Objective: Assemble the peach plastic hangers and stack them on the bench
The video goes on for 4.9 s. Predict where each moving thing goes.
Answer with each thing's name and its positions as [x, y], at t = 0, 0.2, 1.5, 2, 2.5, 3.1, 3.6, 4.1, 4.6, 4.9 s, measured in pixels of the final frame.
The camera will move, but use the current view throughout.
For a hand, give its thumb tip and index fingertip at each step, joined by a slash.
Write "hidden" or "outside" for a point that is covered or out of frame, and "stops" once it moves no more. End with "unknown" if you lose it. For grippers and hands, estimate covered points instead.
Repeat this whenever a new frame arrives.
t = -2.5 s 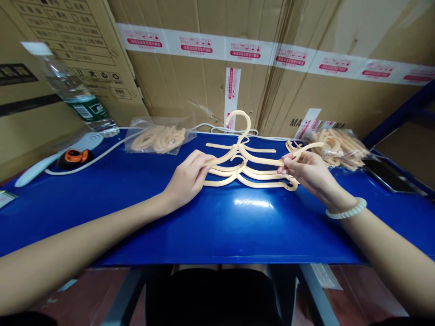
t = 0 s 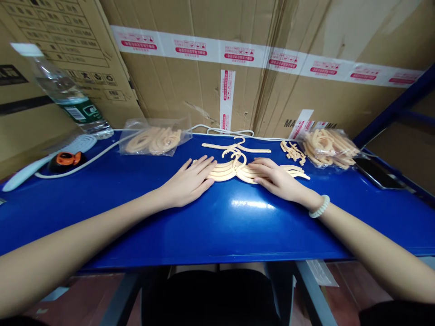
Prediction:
peach plastic hanger: [236, 146] [236, 146] [236, 146] [238, 145] [237, 145] [260, 126] [237, 156] [237, 156] [234, 153] [234, 151]
left hand: [212, 179]/[216, 163] [212, 178]/[216, 163] [199, 174]/[218, 173] [190, 165]/[201, 161] [192, 165]/[202, 163] [192, 157]/[203, 155] [210, 171]/[216, 170] [211, 173]/[217, 171] [210, 170]/[218, 168] [209, 169]/[217, 168]
right hand: [255, 178]/[246, 168] [255, 179]/[245, 171] [288, 188]/[275, 178] [275, 152]/[267, 151] [266, 152]/[263, 152] [282, 153]/[289, 153] [272, 173]/[277, 175] [298, 153]/[295, 151] [294, 153]/[293, 152] [297, 150]/[296, 151]

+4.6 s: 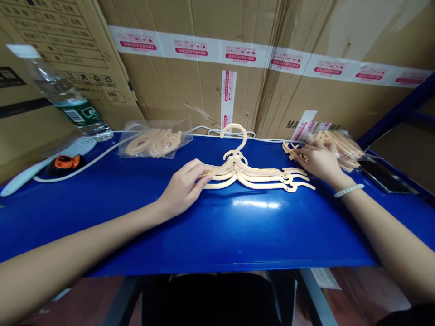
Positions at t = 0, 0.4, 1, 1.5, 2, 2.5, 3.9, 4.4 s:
peach plastic hanger: [235, 156] [235, 155] [232, 154] [229, 154] [230, 157] [231, 156] [226, 148] [227, 146]
peach hanger end clip: hidden [300, 151] [302, 143] [287, 143] [285, 154] [283, 159] [303, 149] [312, 158]
left hand: [210, 175]/[218, 173] [209, 174]/[218, 172] [209, 171]/[214, 171] [208, 170]/[212, 171] [206, 172]/[212, 171] [205, 172]/[212, 171] [207, 168]/[209, 166] [203, 165]/[207, 164]
right hand: [297, 155]/[296, 155] [300, 153]/[298, 153] [309, 139]/[309, 141] [287, 154]/[288, 151] [275, 164]/[276, 165] [276, 165]/[280, 164] [288, 157]/[287, 148] [308, 160]/[301, 155]

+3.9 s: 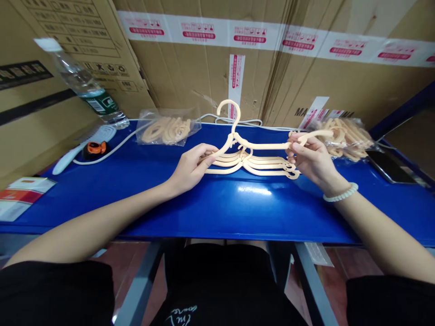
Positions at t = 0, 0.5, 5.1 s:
peach plastic hanger: [234, 137] [233, 139] [244, 150]
peach hanger end clip: [307, 139] [318, 145] [299, 152]
right hand: [291, 146]/[292, 137] [311, 149]/[305, 144] unknown

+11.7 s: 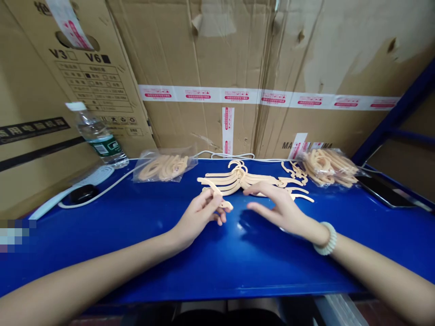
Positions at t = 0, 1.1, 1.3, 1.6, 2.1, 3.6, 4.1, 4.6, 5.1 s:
peach plastic hanger: [241, 185] [242, 181] [245, 184] [255, 184] [263, 179] [254, 176] [246, 190] [247, 196] [245, 190]
peach hanger end clip: [217, 195] [195, 180] [196, 184] [196, 185] [199, 184] [185, 188] [182, 220] [184, 211] [188, 199]
left hand: [227, 195]/[223, 204] [213, 185]/[207, 186] [212, 186]/[207, 187] [210, 188]/[203, 188] [209, 188]/[201, 190] [202, 188]/[195, 189] [224, 238]/[233, 230] [227, 241]/[233, 222] [226, 233]/[233, 214]
right hand: [248, 209]/[243, 194] [269, 192]/[267, 191] [270, 193]/[272, 195] [275, 189]/[276, 188] [276, 188]/[274, 186] [273, 195]/[267, 191] [271, 201]/[264, 197] [270, 204]/[267, 207] [269, 196]/[266, 198]

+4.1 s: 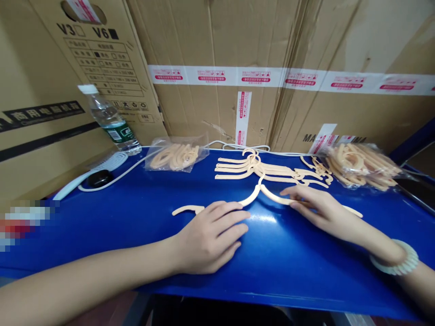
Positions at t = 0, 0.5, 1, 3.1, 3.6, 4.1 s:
peach hanger end clip: [193, 210] [195, 202] [200, 191] stops
left hand: [238, 239]/[248, 231] [241, 242]/[247, 221] [239, 233]/[247, 212] unknown
right hand: [292, 203]/[284, 197] [290, 205]/[285, 208] [288, 196]/[284, 197] unknown

